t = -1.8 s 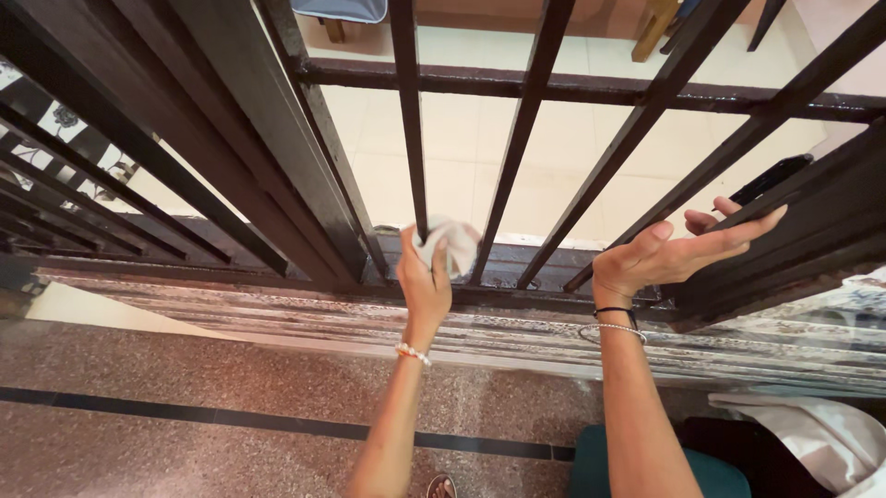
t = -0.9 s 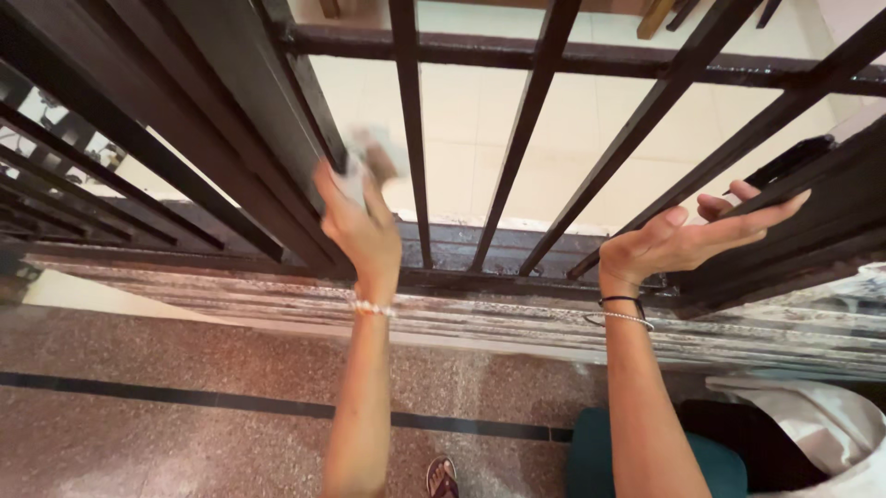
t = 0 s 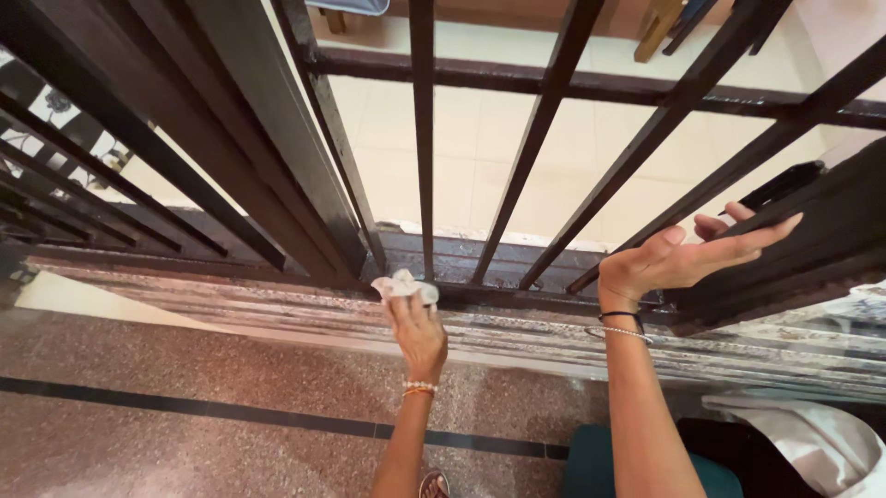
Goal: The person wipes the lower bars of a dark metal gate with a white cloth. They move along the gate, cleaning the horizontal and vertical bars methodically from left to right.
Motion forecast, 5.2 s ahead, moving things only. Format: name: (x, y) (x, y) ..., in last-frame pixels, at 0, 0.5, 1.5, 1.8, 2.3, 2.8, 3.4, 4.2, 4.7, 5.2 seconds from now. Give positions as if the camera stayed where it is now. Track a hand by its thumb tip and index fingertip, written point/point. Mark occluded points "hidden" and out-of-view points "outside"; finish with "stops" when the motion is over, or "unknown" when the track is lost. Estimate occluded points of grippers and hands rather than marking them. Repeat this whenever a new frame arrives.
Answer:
white cloth: (406, 289) (413, 246) (482, 254) (488, 298) (510, 296) (558, 273) (576, 310) (508, 258) (423, 276) (444, 277)
left hand: (433, 305)/(415, 285) (480, 288)/(432, 247) (524, 315)/(498, 251) (523, 351)/(511, 283) (556, 345)/(541, 278) (614, 345)/(587, 281) (646, 349)/(629, 314) (533, 291)/(531, 247) (438, 321)/(439, 255) (463, 331)/(466, 259)
right hand: (686, 236)/(794, 222) (686, 231)/(790, 223) (682, 227)/(784, 220) (671, 224)/(773, 219) (673, 217)/(778, 215) (680, 223)/(781, 214) (673, 220)/(776, 210) (696, 222)/(801, 215) (705, 225)/(809, 218) (704, 223)/(811, 215)

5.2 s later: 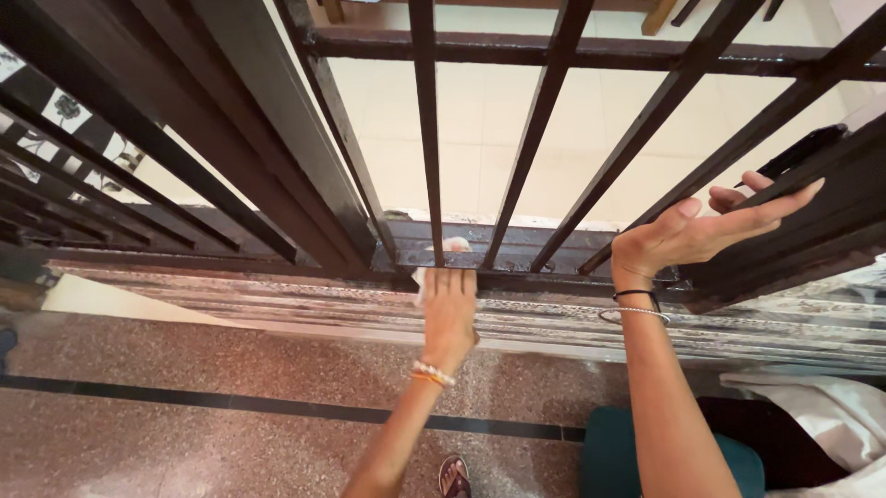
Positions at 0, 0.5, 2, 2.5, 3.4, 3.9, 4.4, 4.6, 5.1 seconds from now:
white cloth: (442, 270) (462, 260) (530, 263) (552, 250) (581, 291) (583, 263) (418, 253) (407, 253) (574, 296)
left hand: (463, 323)/(462, 251) (485, 302)/(491, 250) (554, 327)/(549, 254) (596, 304)/(577, 243) (639, 301)/(635, 294) (632, 286)/(624, 270) (450, 288)/(449, 237) (446, 294)/(441, 237) (626, 300)/(613, 306)
right hand: (699, 205)/(807, 192) (695, 210)/(803, 195) (684, 204)/(792, 191) (682, 206)/(791, 192) (679, 194)/(790, 178) (682, 203)/(788, 187) (697, 213)/(799, 202) (697, 215)/(801, 204) (675, 217)/(781, 202)

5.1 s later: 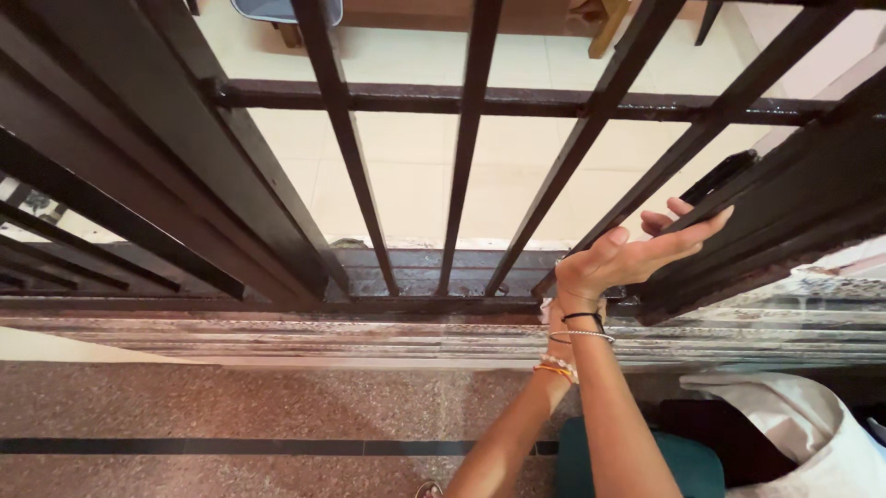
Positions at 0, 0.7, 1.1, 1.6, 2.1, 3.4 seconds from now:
white cloth: (547, 307) (375, 275) (538, 268) (524, 280) (407, 288) (519, 265)
left hand: (596, 309)/(584, 315) (412, 316)/(400, 255) (558, 315)/(568, 278) (524, 322)/(539, 299) (422, 334)/(431, 287) (557, 321)/(546, 256)
right hand: (628, 231)/(726, 213) (643, 229)/(739, 215) (642, 227)/(745, 211) (638, 230)/(739, 212) (648, 236)/(748, 217) (653, 231)/(751, 213)

